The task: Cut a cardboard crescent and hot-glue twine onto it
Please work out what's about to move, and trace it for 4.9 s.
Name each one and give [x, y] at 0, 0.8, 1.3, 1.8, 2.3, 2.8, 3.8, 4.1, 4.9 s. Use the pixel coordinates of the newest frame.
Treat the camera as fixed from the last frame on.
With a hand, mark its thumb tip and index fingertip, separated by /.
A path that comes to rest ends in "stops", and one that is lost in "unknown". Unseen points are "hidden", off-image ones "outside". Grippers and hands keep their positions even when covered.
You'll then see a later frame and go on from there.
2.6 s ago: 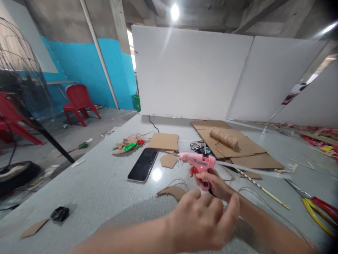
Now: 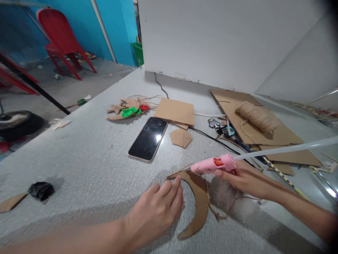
pink hot glue gun: [215, 165] [222, 168] [227, 169] [228, 170] [226, 171] [228, 174] [247, 175] [224, 161] [231, 157]
cardboard crescent: [201, 198] [201, 198] [201, 198] [201, 198] [201, 198] [201, 198] [201, 198] [207, 206] [214, 202]
length of jute twine: [208, 190] [208, 190] [208, 190] [208, 190] [208, 190] [208, 190] [208, 190] [208, 190] [222, 191]
left hand: [182, 200]/[182, 187] [181, 199]/[182, 189] [180, 198]/[182, 188] [180, 199]/[182, 189] [180, 199]/[182, 188] [181, 199]/[183, 188] [180, 198]/[182, 188] [181, 205]/[188, 199] [175, 194]/[184, 179]
right hand: [212, 172]/[196, 166] [218, 176]/[201, 171] [222, 177]/[205, 169] [224, 178]/[207, 174] [222, 180]/[204, 171] [224, 184]/[206, 171] [246, 168]/[239, 169] [235, 152]/[222, 152] [197, 176]/[191, 172]

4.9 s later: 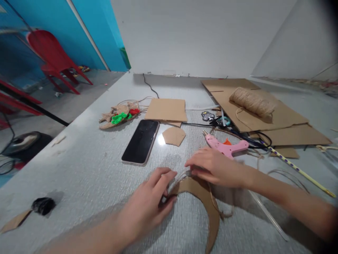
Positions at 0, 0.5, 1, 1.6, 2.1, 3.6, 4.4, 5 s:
cardboard crescent: [206, 198] [206, 197] [206, 200] [206, 201] [206, 200] [198, 189] [205, 187] [200, 190]
length of jute twine: [209, 186] [212, 192] [216, 197] [217, 201] [219, 202] [205, 187] [208, 190] [206, 193]
left hand: [170, 193]/[178, 177] [171, 192]/[174, 191] [176, 194]/[180, 187] [176, 191]/[180, 186] [175, 190]/[181, 186] [167, 192]/[184, 187] [180, 207]/[185, 187] [182, 200]/[187, 176]
right hand: [192, 173]/[186, 169] [190, 175]/[188, 176] [189, 176]/[191, 179] [192, 180]/[194, 184] [193, 182]/[195, 183] [193, 185]/[189, 181] [207, 169]/[201, 158] [199, 185]/[196, 182]

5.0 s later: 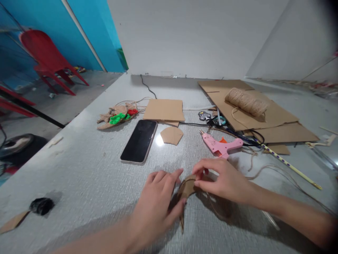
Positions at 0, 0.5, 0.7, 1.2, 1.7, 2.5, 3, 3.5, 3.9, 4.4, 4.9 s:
length of jute twine: [203, 188] [201, 186] [201, 189] [206, 195] [208, 196] [208, 197] [208, 198] [208, 198] [208, 199] [208, 199] [203, 190]
left hand: [181, 196]/[185, 173] [179, 198]/[184, 171] [178, 198]/[184, 172] [180, 199]/[182, 189] [180, 199]/[180, 191] [179, 199]/[183, 187] [180, 200]/[183, 184] [172, 187]/[173, 193] [172, 188]/[175, 195] [173, 192]/[175, 198] [176, 183]/[179, 185]
right hand: [196, 181]/[193, 179] [192, 182]/[192, 179] [195, 180]/[195, 183] [192, 177]/[189, 181] [192, 180]/[189, 183] [192, 180]/[192, 185] [192, 181]/[191, 185] [192, 181]/[189, 185] [191, 180]/[189, 184] [192, 181]/[190, 185] [189, 176]/[187, 180]

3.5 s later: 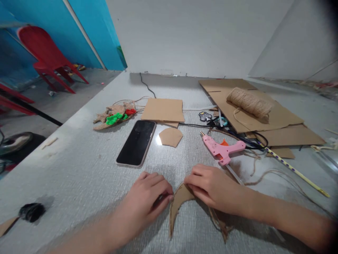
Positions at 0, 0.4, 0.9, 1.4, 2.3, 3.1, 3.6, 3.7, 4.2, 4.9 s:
cardboard crescent: [192, 192] [192, 192] [192, 192] [195, 192] [206, 212] [193, 195] [192, 192] [192, 192] [195, 193] [197, 193]
length of jute twine: [207, 205] [207, 205] [207, 205] [203, 197] [217, 218] [203, 199] [204, 200] [205, 200] [207, 201] [207, 191]
left hand: [169, 192]/[170, 199] [169, 193]/[172, 201] [170, 198]/[172, 205] [173, 189]/[177, 191] [182, 158]/[178, 171] [186, 177]/[186, 181] [169, 151]/[168, 161] [165, 148]/[159, 160] [184, 174]/[183, 163] [189, 198]/[194, 187]
right hand: [191, 186]/[188, 190] [190, 185]/[188, 189] [191, 186]/[188, 190] [188, 181]/[186, 185] [218, 188]/[215, 185] [194, 191]/[193, 188] [194, 190]/[193, 189] [194, 193]/[193, 189] [236, 170]/[234, 170] [231, 152]/[220, 149]

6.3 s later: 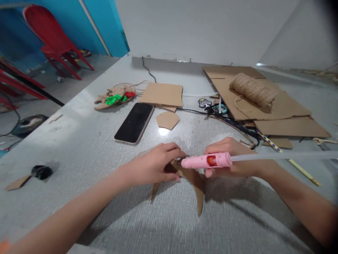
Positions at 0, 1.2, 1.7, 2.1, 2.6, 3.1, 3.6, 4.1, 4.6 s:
pink hot glue gun: [208, 162] [206, 158] [209, 155] [210, 155] [214, 155] [216, 156] [221, 157] [223, 160] [227, 164]
left hand: [181, 178]/[186, 163] [180, 179]/[179, 160] stops
right hand: [201, 177]/[214, 168] [199, 172]/[213, 165] [202, 166]/[216, 165] [203, 167]/[217, 166] [208, 167]/[202, 165] [210, 169]/[222, 168] [213, 171]/[229, 167] [218, 175]/[235, 170] [220, 179]/[234, 176]

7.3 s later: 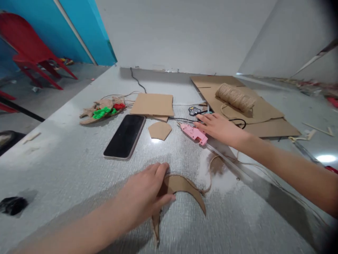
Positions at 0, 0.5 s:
left hand: [171, 195]/[167, 177] [164, 192]/[165, 179]
right hand: [207, 127]/[196, 124] [188, 187]/[192, 178]

